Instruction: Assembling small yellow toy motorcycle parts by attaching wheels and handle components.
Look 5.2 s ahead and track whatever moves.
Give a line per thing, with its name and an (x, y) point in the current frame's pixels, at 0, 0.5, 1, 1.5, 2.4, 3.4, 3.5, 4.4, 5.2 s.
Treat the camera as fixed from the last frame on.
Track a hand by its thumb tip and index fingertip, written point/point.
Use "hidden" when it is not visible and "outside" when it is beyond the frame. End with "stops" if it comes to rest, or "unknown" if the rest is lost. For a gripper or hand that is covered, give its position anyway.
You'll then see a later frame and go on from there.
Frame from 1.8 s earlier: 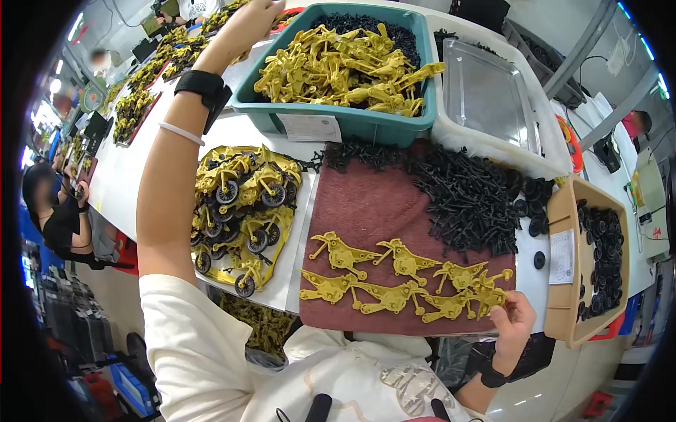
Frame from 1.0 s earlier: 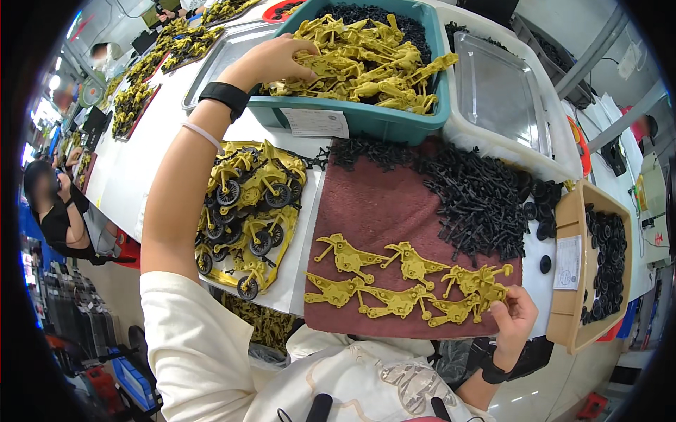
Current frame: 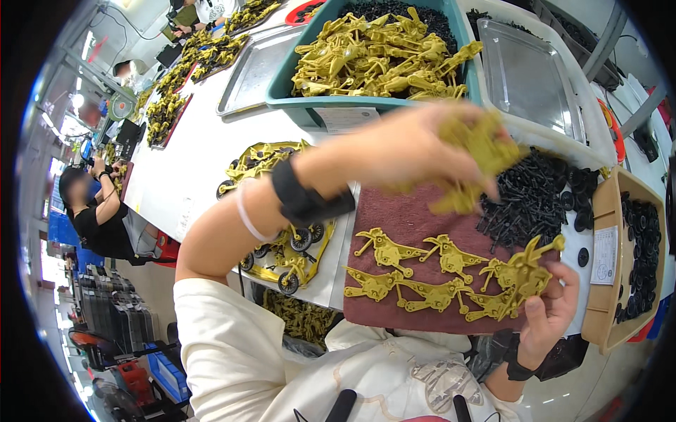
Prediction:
small bunch of yellow motorcycle frames: (528, 272) (518, 279) (440, 101) hidden hidden hidden hidden hidden hidden
bunch of yellow motorcycle frames: (475, 153) (540, 246) (439, 58) (336, 61) (300, 44) (334, 62) (333, 46) hidden hidden
handful of yellow motorcycle frames: hidden hidden hidden hidden hidden hidden hidden outside (335, 5)
left hand: (480, 179)/(504, 139) (564, 273)/(551, 238) (469, 38)/(474, 14) (333, 77)/(338, 54) (313, 38)/(327, 24) (338, 73)/(333, 48) (332, 51)/(326, 29) outside (349, 22)/(347, 16)
right hand: (530, 298)/(554, 265) (515, 284)/(540, 257) (517, 285)/(557, 248) (505, 284)/(510, 269) (513, 286)/(514, 281) (521, 290)/(521, 284) (523, 288)/(523, 283) (531, 285)/(532, 280) (540, 279)/(540, 273)

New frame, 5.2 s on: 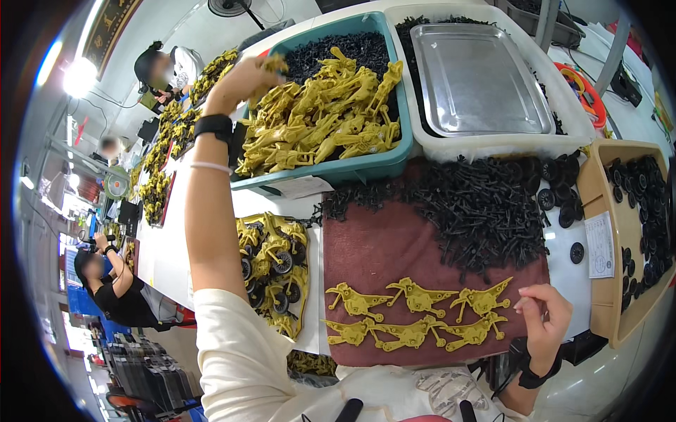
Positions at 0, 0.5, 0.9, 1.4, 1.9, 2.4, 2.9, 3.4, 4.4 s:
handful of yellow motorcycle frames: (270, 68) (336, 51) (325, 75) (259, 57) (268, 124) (254, 108) (208, 92) (342, 102) (571, 313)
left hand: (286, 82)/(287, 73) (339, 64)/(337, 50) (322, 96)/(341, 74) (273, 75)/(284, 54) (281, 143)/(271, 110) (270, 110)/(271, 98) (206, 65)/(216, 60) (382, 152)/(387, 50) (490, 410)/(544, 351)
right hand: (525, 299)/(523, 294) (533, 293)/(533, 286) (530, 288)/(529, 282) (532, 289)/(529, 284) (529, 291)/(527, 286) (529, 289)/(527, 283) (530, 286)/(528, 282) (506, 313)/(525, 262) (554, 344)/(562, 281)

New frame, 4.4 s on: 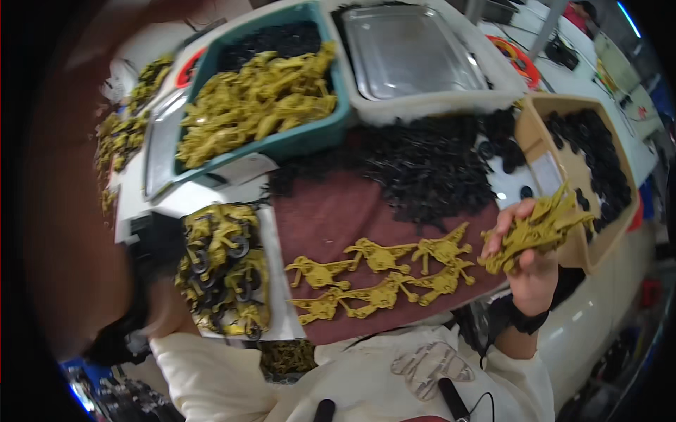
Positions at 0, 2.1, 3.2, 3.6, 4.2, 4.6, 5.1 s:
tan plastic bin of wheels: (579, 174) (568, 188) (578, 178) (588, 173) stops
left hand: (492, 326)/(523, 252) (215, 393)/(205, 384) (326, 329)/(328, 327) (331, 326)/(333, 330) (328, 324)/(331, 324) stops
right hand: (529, 260)/(518, 206) (527, 116)/(523, 114) (550, 153)/(526, 143) (532, 125)/(528, 118) (510, 115)/(504, 96) (514, 138)/(504, 120) (489, 146)/(478, 126)

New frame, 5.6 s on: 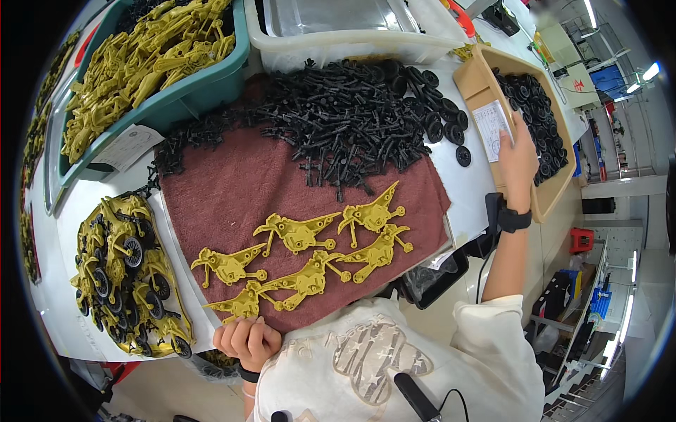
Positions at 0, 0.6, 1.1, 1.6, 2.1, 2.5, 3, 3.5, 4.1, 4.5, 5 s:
tan plastic bin of wheels: (520, 129) (513, 136) (517, 134) (534, 132) stops
small cluster of yellow motorcycle frames: hidden hidden hidden hidden (113, 109) (142, 8) (173, 88) (180, 11) hidden hidden hidden
yellow motorcycle frame half: hidden hidden hidden hidden hidden hidden hidden hidden hidden (94, 58) (124, 101)
left hand: (255, 322)/(259, 324) (256, 322)/(260, 324) (256, 320)/(258, 316) (268, 321)/(265, 317) (279, 322)/(277, 317) (283, 324)/(281, 318) (269, 325)/(266, 329) (256, 326)/(256, 327) (255, 324)/(254, 330) (258, 320)/(257, 327) (253, 319)/(252, 326)
right hand: (507, 130)/(516, 116) (504, 144)/(510, 126) (499, 141)/(506, 122) (423, 114)/(387, 61) (123, 129)/(103, 115) (149, 10)/outside (198, 72)/(187, 21) (187, 16)/outside (153, 89)/(133, 100) (105, 66)/(107, 48) (144, 83)/(157, 59)

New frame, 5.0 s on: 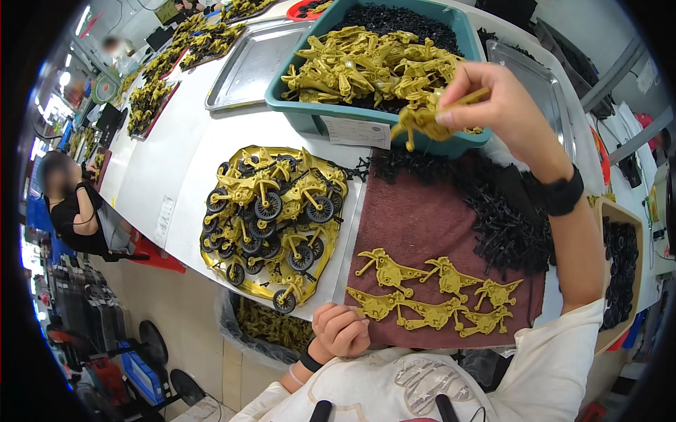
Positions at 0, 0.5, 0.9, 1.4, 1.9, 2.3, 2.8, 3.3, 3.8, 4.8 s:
yellow motorcycle frame half: (431, 119) (434, 231) (442, 232) stops
yellow motorcycle frame half: hidden hidden hidden hidden (609, 188) (605, 242) (522, 318) (519, 326) (536, 296) (527, 317)
left hand: (364, 319)/(362, 324) (358, 323)/(360, 324) (343, 323)/(342, 324) (341, 324)/(339, 322) (345, 322)/(344, 322) (346, 322)/(346, 321) (344, 324)/(342, 319) (350, 327)/(343, 320) (348, 328)/(345, 322) (354, 319)/(352, 317)
right hand: (441, 117)/(455, 108) (442, 225)/(445, 217) (616, 127)/(616, 134) (592, 172)/(592, 177) (614, 174)/(611, 170) (627, 254)/(626, 249) (523, 319)/(522, 307) (524, 319)/(521, 310) (557, 299)/(560, 305) (494, 263)/(494, 243)

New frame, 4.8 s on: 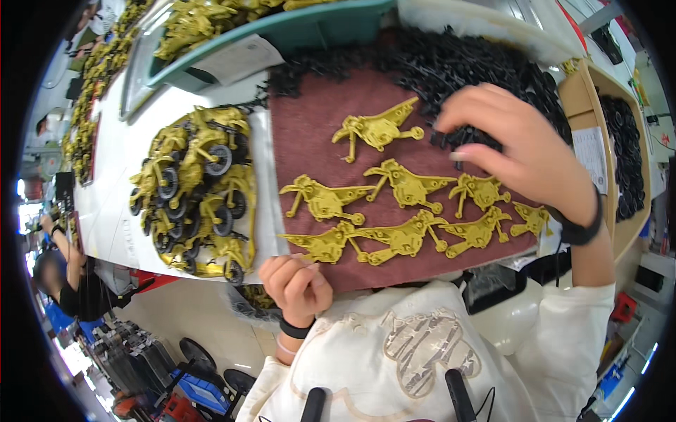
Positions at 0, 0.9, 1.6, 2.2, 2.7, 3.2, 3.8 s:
yellow motorcycle frame half: (378, 129) (562, 162) (534, 179) stops
black toy wheel: hidden hidden (560, 157) (559, 232) (545, 229) stops
left hand: (315, 268)/(309, 268) (306, 267)/(302, 262) (346, 268)/(339, 235) (546, 136)/(549, 127) (565, 143)/(566, 125) (507, 247)/(532, 237) (501, 247)/(525, 233)
right hand: (465, 153)/(455, 125) (562, 168)/(560, 149) (556, 175)/(566, 155) (551, 240)/(566, 225) (535, 240)/(550, 231) stops

